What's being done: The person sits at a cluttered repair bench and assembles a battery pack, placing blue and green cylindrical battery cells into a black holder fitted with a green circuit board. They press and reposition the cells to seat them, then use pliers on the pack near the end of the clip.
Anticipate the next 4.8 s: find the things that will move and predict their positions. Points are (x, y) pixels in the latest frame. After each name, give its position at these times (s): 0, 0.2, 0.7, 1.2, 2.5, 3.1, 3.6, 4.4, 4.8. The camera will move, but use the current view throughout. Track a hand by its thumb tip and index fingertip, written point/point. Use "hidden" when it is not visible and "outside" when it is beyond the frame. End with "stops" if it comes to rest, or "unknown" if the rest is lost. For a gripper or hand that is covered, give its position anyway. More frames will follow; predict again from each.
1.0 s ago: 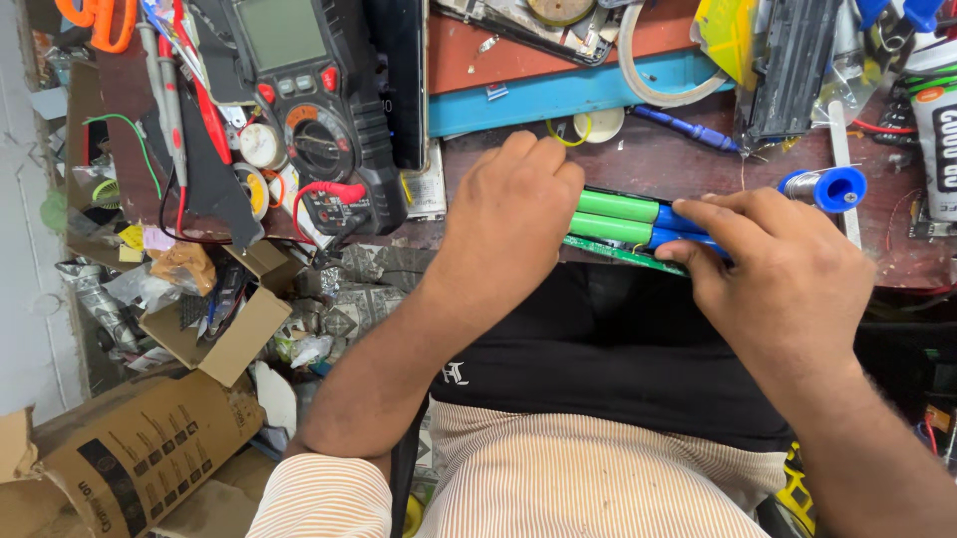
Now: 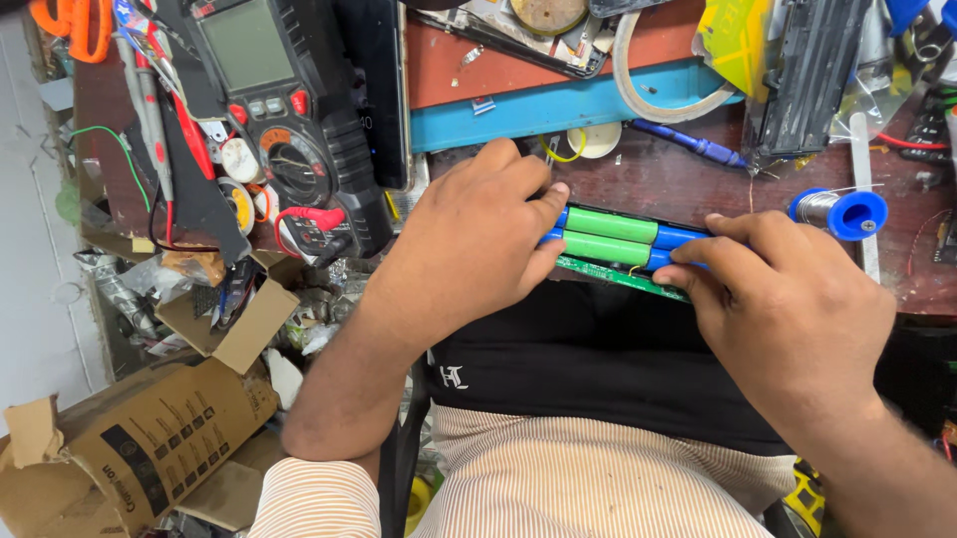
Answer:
blue-handled cutting pliers: hidden hidden hidden hidden hidden hidden hidden (905, 217) (711, 276)
left hand: (558, 242)/(558, 192) (554, 242)/(558, 194) (547, 236)/(544, 224) (551, 267)/(544, 226) (538, 254)/(529, 240) (557, 251)/(533, 232) (550, 256)/(545, 215) (565, 256)/(545, 227) (569, 254)/(551, 224)
right hand: (668, 273)/(694, 254) (667, 272)/(694, 254) (682, 271)/(706, 255) (917, 266)/(954, 250) (657, 276)/(658, 284) (651, 283)/(663, 285) (837, 88)/(895, 66) (765, 187)/(833, 145) (633, 258)/(722, 200)

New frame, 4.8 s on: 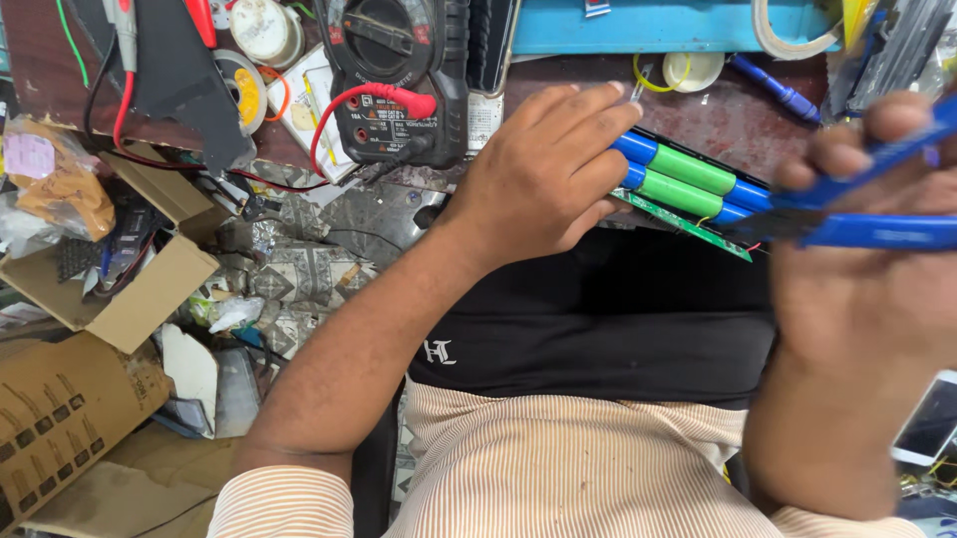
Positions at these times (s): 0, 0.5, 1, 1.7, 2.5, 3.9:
battery pack with blue and green cells and circuit board: (683, 185) (666, 173) (659, 169) (638, 168) (628, 161) (633, 160)
blue-handled cutting pliers: (852, 206) (778, 172) (760, 215) (721, 180) (691, 196) (736, 215)
left hand: (612, 208)/(613, 169) (630, 222)/(615, 167) (670, 232)/(659, 200) (593, 195)/(581, 205) (590, 190)/(575, 198) (590, 190)/(581, 195)
right hand: (766, 188)/(868, 132) (772, 117)/(879, 51) (839, 259)/(883, 97) (942, 188)/(738, 162) (895, 211)/(690, 184) (867, 208)/(719, 217)

